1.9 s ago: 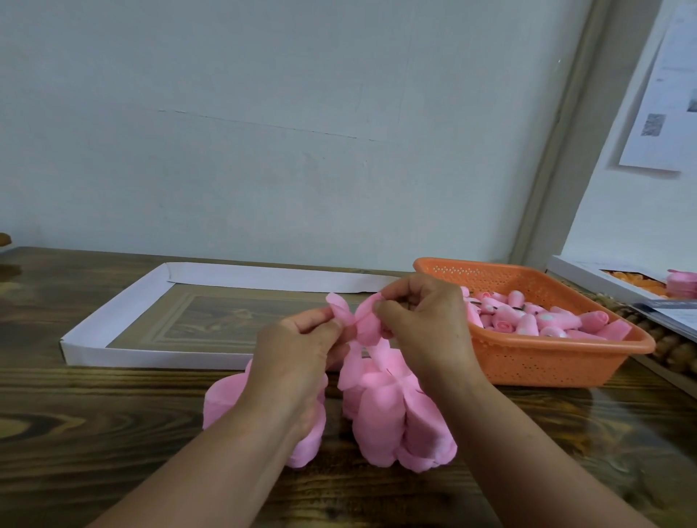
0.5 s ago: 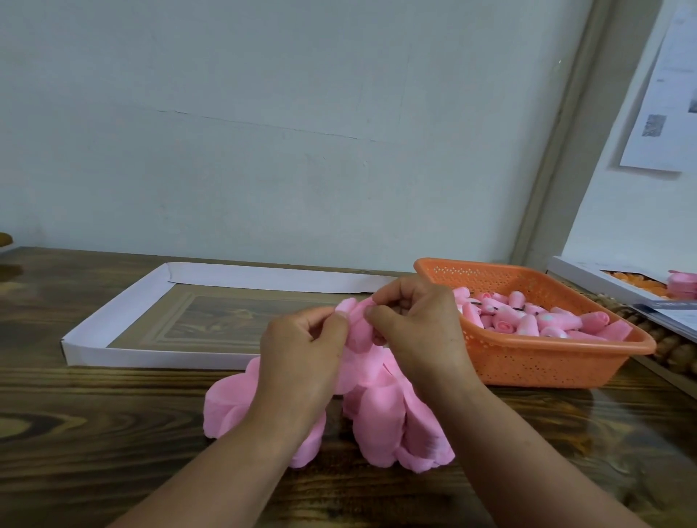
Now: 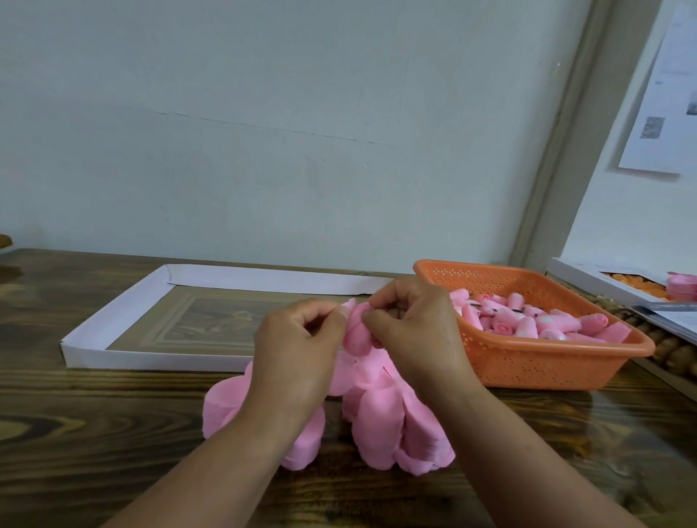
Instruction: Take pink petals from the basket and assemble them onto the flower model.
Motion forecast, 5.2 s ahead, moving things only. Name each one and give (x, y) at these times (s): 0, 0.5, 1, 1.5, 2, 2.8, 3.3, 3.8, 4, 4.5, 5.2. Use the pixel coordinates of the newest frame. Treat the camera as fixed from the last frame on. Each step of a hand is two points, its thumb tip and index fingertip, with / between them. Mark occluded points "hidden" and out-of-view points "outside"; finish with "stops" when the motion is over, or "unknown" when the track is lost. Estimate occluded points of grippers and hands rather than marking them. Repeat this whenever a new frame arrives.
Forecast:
pink artificial rose: (356, 330) (358, 329) (357, 337) (357, 341) (358, 342) (373, 335) (373, 333) (368, 333) (371, 333) (371, 326) (378, 327)
left hand: (353, 300)/(366, 319) (351, 315)/(374, 307) (364, 314)/(379, 302) (362, 319)/(358, 307) (367, 319)/(363, 332) (379, 377)/(388, 343) (379, 346)/(377, 329) (373, 334)/(378, 313) (372, 336)/(380, 302) (366, 330)/(378, 310) (373, 330)/(383, 317)
right hand: (373, 317)/(366, 314) (373, 314)/(368, 311) (361, 315)/(366, 316) (362, 319)/(364, 319) (361, 319)/(363, 321) (385, 305)/(386, 311) (378, 307)/(382, 311) (380, 310)/(379, 315) (383, 310)/(381, 312) (383, 310)/(377, 312) (381, 305)/(381, 302)

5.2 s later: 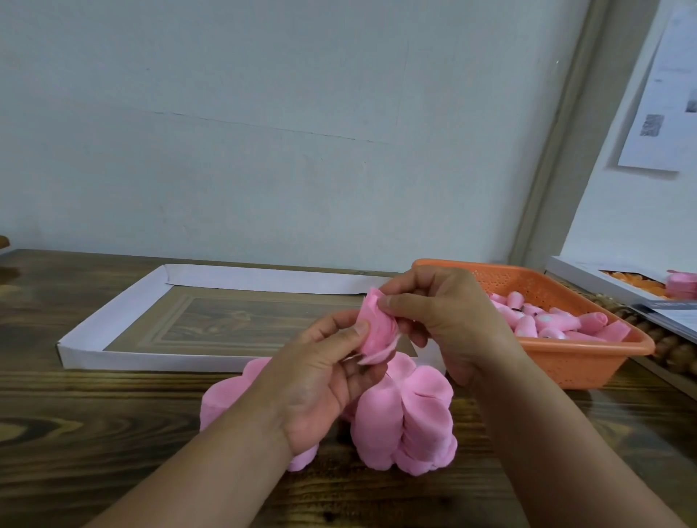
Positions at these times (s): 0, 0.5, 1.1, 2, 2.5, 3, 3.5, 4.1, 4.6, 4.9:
pink artificial rose: (376, 327) (367, 312) (366, 309) (358, 297) (348, 293) (358, 298) (360, 297) (349, 290) (346, 294) (341, 296)
left hand: (371, 330)/(381, 316) (360, 314)/(372, 297) (360, 311)/(376, 294) (342, 301)/(358, 289) (333, 293)/(357, 282) (347, 300)/(365, 289) (348, 304)/(362, 289) (348, 302)/(352, 286) (341, 286)/(347, 292) (328, 299)/(334, 294)
right hand: (378, 305)/(379, 301) (373, 282)/(368, 268) (362, 315)/(364, 316) (406, 293)/(403, 274) (352, 315)/(356, 288) (361, 309)/(381, 312) (377, 295)/(376, 276) (334, 311)/(351, 290) (333, 309)/(346, 297) (331, 316)/(342, 297)

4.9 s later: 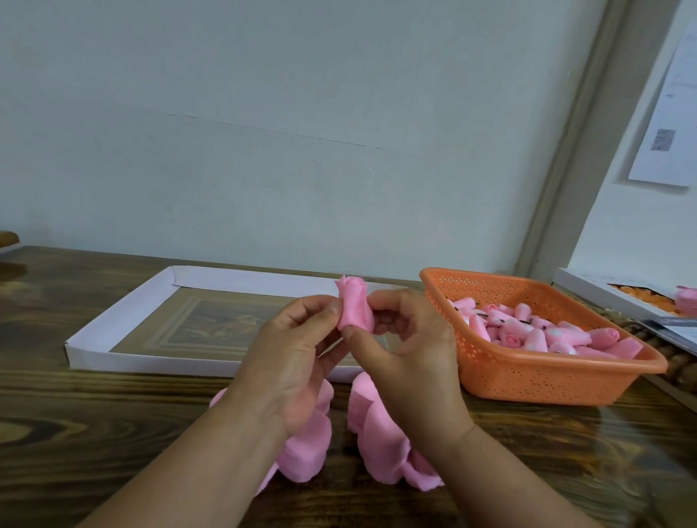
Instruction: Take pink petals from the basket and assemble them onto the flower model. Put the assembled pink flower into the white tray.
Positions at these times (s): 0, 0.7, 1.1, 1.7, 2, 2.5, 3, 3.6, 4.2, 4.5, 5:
pink artificial rose: (354, 305) (330, 317) (312, 321) (298, 307) (309, 309) (315, 308) (316, 305) hidden hidden hidden hidden
left hand: (340, 308)/(346, 303) (357, 319)/(385, 313) (365, 362)/(378, 292) (349, 295)/(374, 299) (339, 283)/(357, 318) (360, 308)/(382, 309) (365, 293)/(362, 305) (135, 271)/(134, 289) (133, 309)/(126, 316) (134, 310)/(130, 313) (148, 335)/(145, 339)
right hand: (343, 325)/(355, 306) (349, 333)/(328, 317) (335, 342)/(314, 327) (326, 350)/(319, 324) (314, 345)/(331, 325) (322, 353)/(319, 338) (309, 354)/(306, 350) (357, 320)/(373, 283) (371, 315)/(386, 282) stops

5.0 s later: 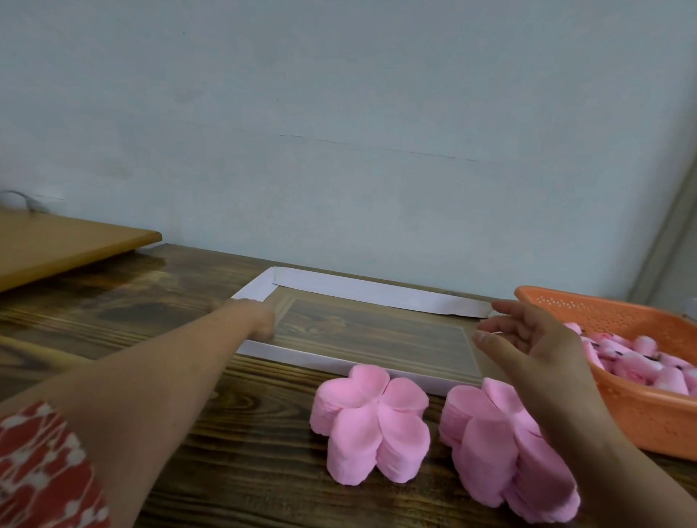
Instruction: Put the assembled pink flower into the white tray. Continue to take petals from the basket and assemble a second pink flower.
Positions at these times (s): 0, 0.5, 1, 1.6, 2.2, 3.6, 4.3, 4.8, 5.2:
rolled pink flower bud: hidden hidden hidden hidden hidden (598, 320) (595, 323) (599, 299) (499, 315)
pink five-petal layer: (375, 401) (375, 401) (375, 401) (375, 401) (375, 401) (375, 401) (375, 401) (376, 402) (426, 369)
left hand: (256, 325)/(252, 329) (254, 326)/(254, 306) (260, 326)/(261, 294) (253, 327)/(257, 292) (288, 306)/(269, 285) (381, 368)/(392, 363) (374, 369)/(370, 368) (379, 392)/(378, 391) (414, 361)/(420, 355)
right hand: (475, 332)/(487, 300) (480, 329)/(491, 297) (492, 325)/(501, 296) (605, 344)/(626, 351) (604, 366)/(606, 359) (603, 318)/(585, 304) (598, 323)/(585, 308) (601, 295)/(594, 281) (492, 327)/(509, 295)

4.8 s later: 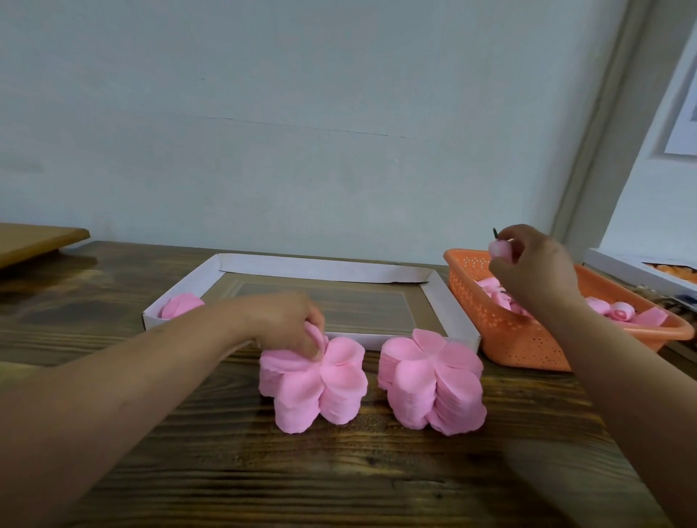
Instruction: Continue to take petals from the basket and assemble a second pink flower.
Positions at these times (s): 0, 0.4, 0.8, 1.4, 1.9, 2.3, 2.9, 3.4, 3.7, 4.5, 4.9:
rolled pink flower bud: (500, 250) (412, 269) (407, 285) (416, 308) (408, 310) (399, 312) (393, 315) (391, 315) (388, 322) (387, 330) (388, 328)
pink five-petal layer: (317, 360) (355, 324) (382, 321) (382, 327) (384, 329) (386, 333) (388, 340) (379, 333) (378, 339) (385, 358) (386, 356)
left hand: (320, 352)/(318, 351) (346, 319)/(348, 312) (368, 319)/(375, 314) (370, 323)/(375, 316) (376, 323)/(391, 312) (387, 330)/(395, 318) (389, 324)/(392, 332) (374, 340)/(384, 335) (364, 310)/(375, 325) (381, 316)/(397, 346) (375, 329)/(396, 351)
right hand: (500, 246)/(496, 236) (408, 280)/(417, 251) (400, 291)/(396, 268) (422, 309)/(395, 295) (414, 310)/(397, 304) (398, 321)/(397, 303) (392, 320)/(392, 312) (384, 322)/(386, 308) (382, 333)/(385, 317) (384, 343)/(378, 304) (383, 338)/(393, 326)

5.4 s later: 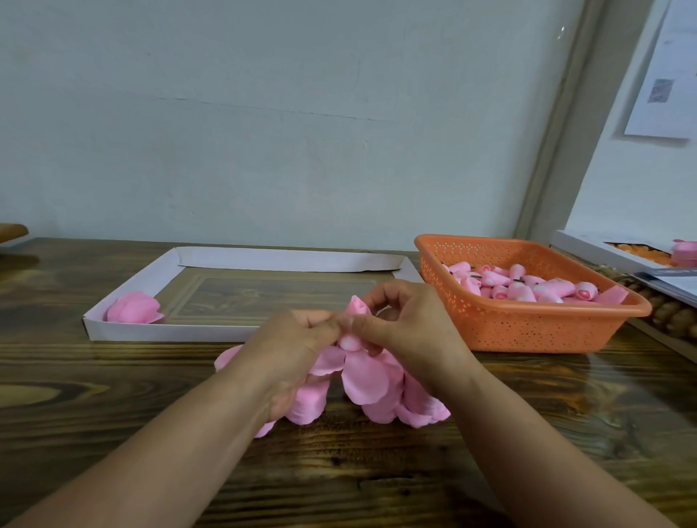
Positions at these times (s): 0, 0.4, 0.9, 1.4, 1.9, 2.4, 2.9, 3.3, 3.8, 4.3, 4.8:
rolled pink flower bud: (354, 323) (363, 314) (371, 309) (361, 313) (353, 321) (352, 325) (361, 316) (357, 324) (358, 321) (350, 315) (351, 314)
pink five-petal layer: (351, 352) (351, 335) (358, 330) (351, 338) (350, 348) (348, 353) (359, 330) (355, 331) (357, 327) (351, 328) (351, 330)
left hand: (358, 313)/(362, 346) (326, 302)/(348, 317) (336, 348)/(359, 324) (339, 318)/(337, 320) (358, 320)/(365, 313) (361, 323)/(367, 329) (343, 357)/(361, 322) (349, 324)/(353, 320) (335, 317)/(340, 313) (349, 318)/(362, 307) (347, 320)/(366, 314)
right hand: (341, 316)/(358, 319) (375, 303)/(377, 314) (385, 295)/(385, 307) (366, 296)/(373, 314) (350, 304)/(360, 318) (345, 317)/(356, 322) (363, 307)/(370, 315) (355, 301)/(370, 321) (361, 301)/(370, 315) (363, 321)/(353, 322) (345, 315)/(352, 310)

